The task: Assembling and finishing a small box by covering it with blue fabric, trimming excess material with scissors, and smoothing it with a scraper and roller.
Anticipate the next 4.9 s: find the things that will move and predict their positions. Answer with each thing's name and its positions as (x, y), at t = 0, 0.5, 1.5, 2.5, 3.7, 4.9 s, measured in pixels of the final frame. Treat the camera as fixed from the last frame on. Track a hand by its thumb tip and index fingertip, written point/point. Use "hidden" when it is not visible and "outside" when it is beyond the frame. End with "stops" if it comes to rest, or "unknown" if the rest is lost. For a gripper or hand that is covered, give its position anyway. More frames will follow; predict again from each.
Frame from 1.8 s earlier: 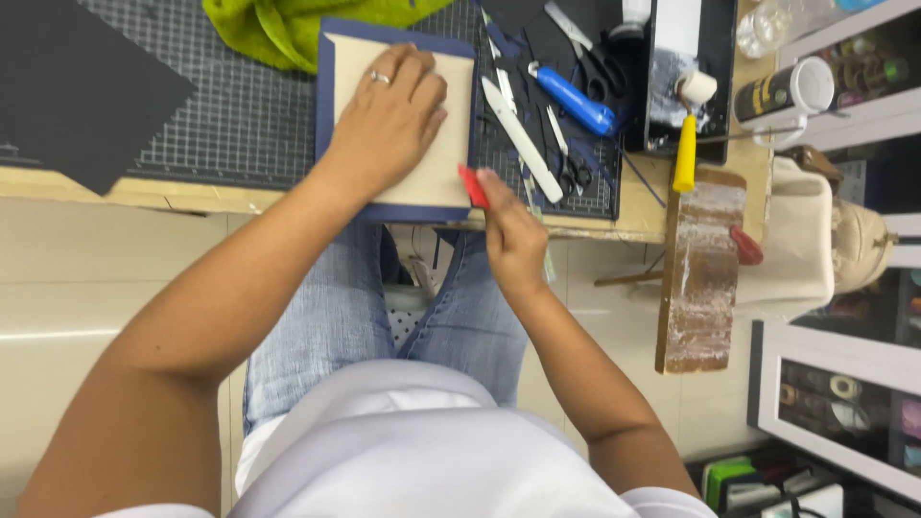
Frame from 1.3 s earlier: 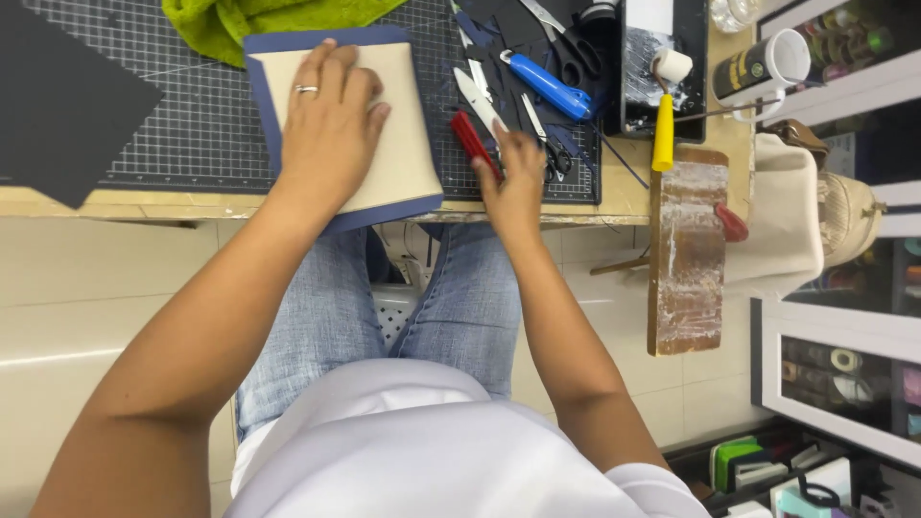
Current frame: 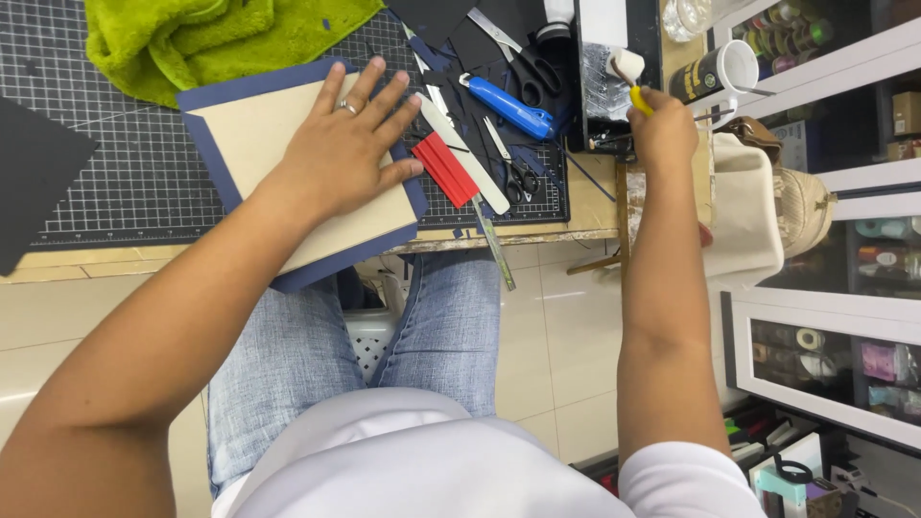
blue fabric-covered box with beige panel: (302, 173) (314, 179) (301, 182) (287, 190) stops
glue roller with yellow handle: (635, 89) (481, 155) (397, 159) (438, 240) (463, 255) (464, 240)
left hand: (422, 163)/(418, 93) (383, 72)/(381, 28) outside/(369, 18) (418, 55)/(427, 8) (411, 80)/(409, 67) (407, 76)/(398, 75)
right hand: (632, 111)/(642, 91) (517, 201)/(523, 156) (442, 195)/(443, 151) (476, 271)/(476, 225) (493, 294)/(498, 250) (494, 277)/(501, 234)

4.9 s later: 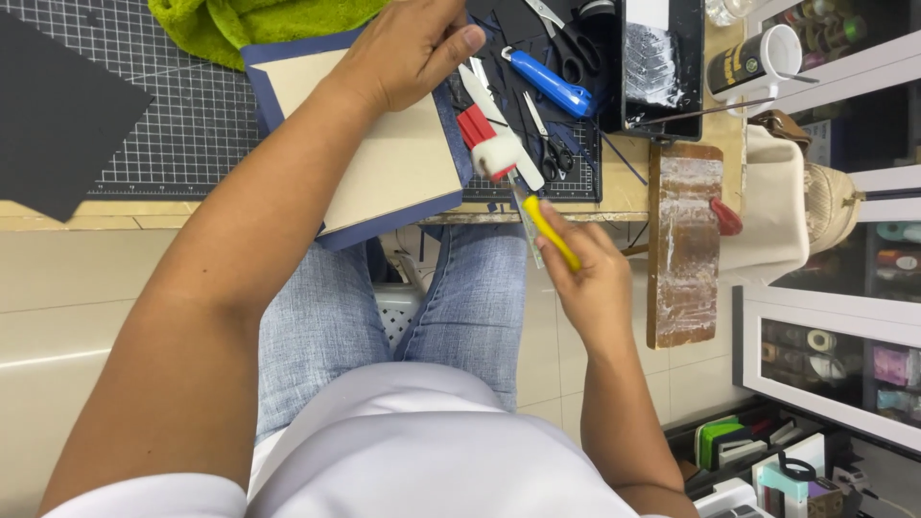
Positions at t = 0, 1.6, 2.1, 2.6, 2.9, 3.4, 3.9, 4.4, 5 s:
blue fabric-covered box with beige panel: (363, 140) (363, 140) (363, 140) (363, 140) (361, 142) (362, 145) (359, 141) (382, 139) (378, 144)
red plastic scraper: (481, 135) (481, 135) (481, 135) (482, 127) (466, 166) (419, 50) (498, 218) (513, 116) (425, 78)
glue roller with yellow handle: (527, 199) (682, 107) (641, 105) stops
left hand: (474, 35)/(458, 37) (486, 249)/(532, 189) outside (356, 19)/outside (399, 119)/(394, 89) (394, 128)/(397, 90) (392, 115)/(378, 83) (378, 134)/outside (409, 97)/(411, 50)
right hand: (540, 245)/(551, 202) (675, 135)/(695, 115) (555, 133)/(561, 117) (487, 138)/(493, 128) (470, 187)/(468, 162) (452, 79)/(437, 49) (498, 226)/(505, 200) (512, 122)/(521, 99) (466, 106)/(439, 74)

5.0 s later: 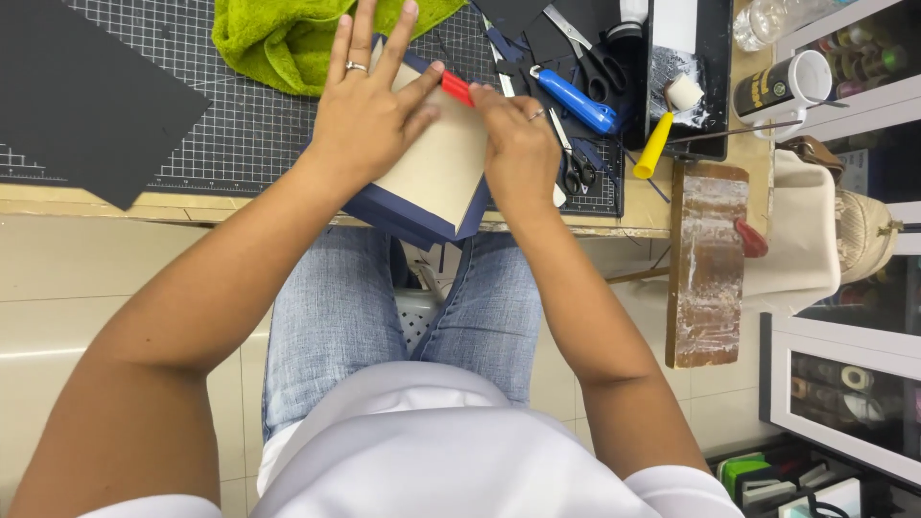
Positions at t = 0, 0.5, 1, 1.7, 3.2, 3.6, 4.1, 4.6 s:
blue fabric-covered box with beige panel: (414, 147) (407, 147) (391, 148) (380, 142) (398, 140) (401, 141) (382, 164) (392, 155)
red plastic scraper: (460, 89) (443, 86) (418, 76) (398, 56) (427, 112) (459, 93) (518, 148) (455, 73)
left hand: (444, 108)/(448, 65) (412, 103)/(431, 67) (415, 154)/(416, 132) (414, 149)/(413, 134) (415, 157)/(415, 132) (416, 160)/(415, 133) (373, 98)/(372, 70) (416, 94)/(409, 40)
right hand: (496, 118)/(473, 87) (483, 117)/(462, 84) (463, 106)/(440, 76) (449, 91)/(421, 53) (477, 147)/(444, 112) (499, 127)/(485, 128) (535, 159)/(526, 126) (477, 85)/(462, 53)

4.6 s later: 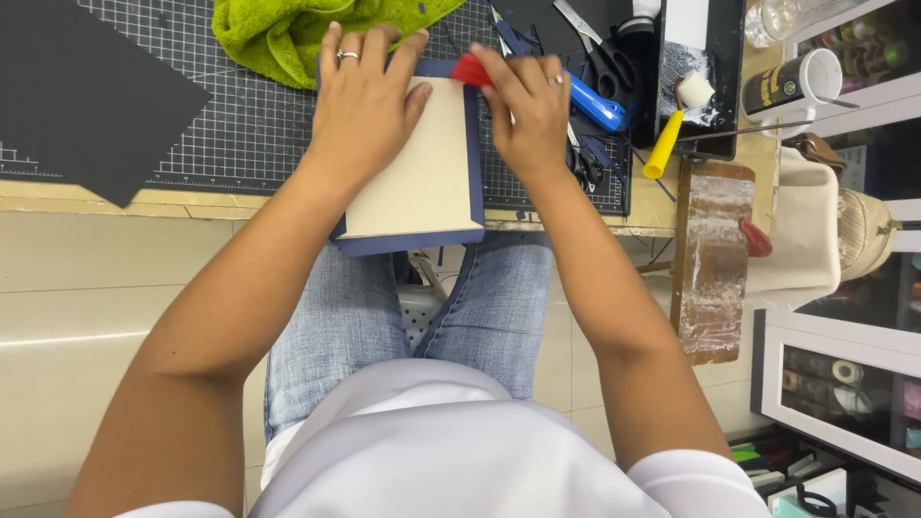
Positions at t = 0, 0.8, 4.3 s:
red plastic scraper: (472, 70) (480, 91) (493, 186)
right hand: (491, 81)/(477, 48) (498, 96)/(481, 74) (509, 193)/(496, 173)

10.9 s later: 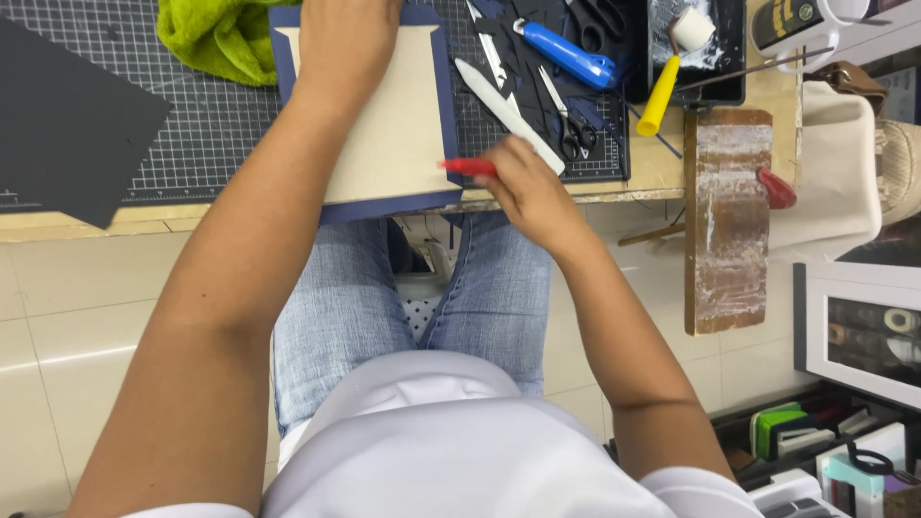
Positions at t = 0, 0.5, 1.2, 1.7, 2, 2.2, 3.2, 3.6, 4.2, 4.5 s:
blue fabric-covered box with beige panel: hidden (373, 107) (378, 100) (375, 106) (373, 109) (372, 111) (375, 109) (372, 107) (333, 93) (360, 134)
red plastic scraper: (469, 167) (475, 176) (516, 127) (486, 120) (480, 64) (473, 6) (432, 8) (506, 115) (506, 130) (502, 87)
right hand: (476, 178)/(479, 168) (475, 181)/(477, 173) (503, 130)/(504, 129) (473, 120)/(477, 122) (467, 68)/(470, 74) outside/(468, 4) (458, 27)/outside (488, 152)/(497, 87) (514, 113)/(506, 99) (494, 101)/(499, 89)

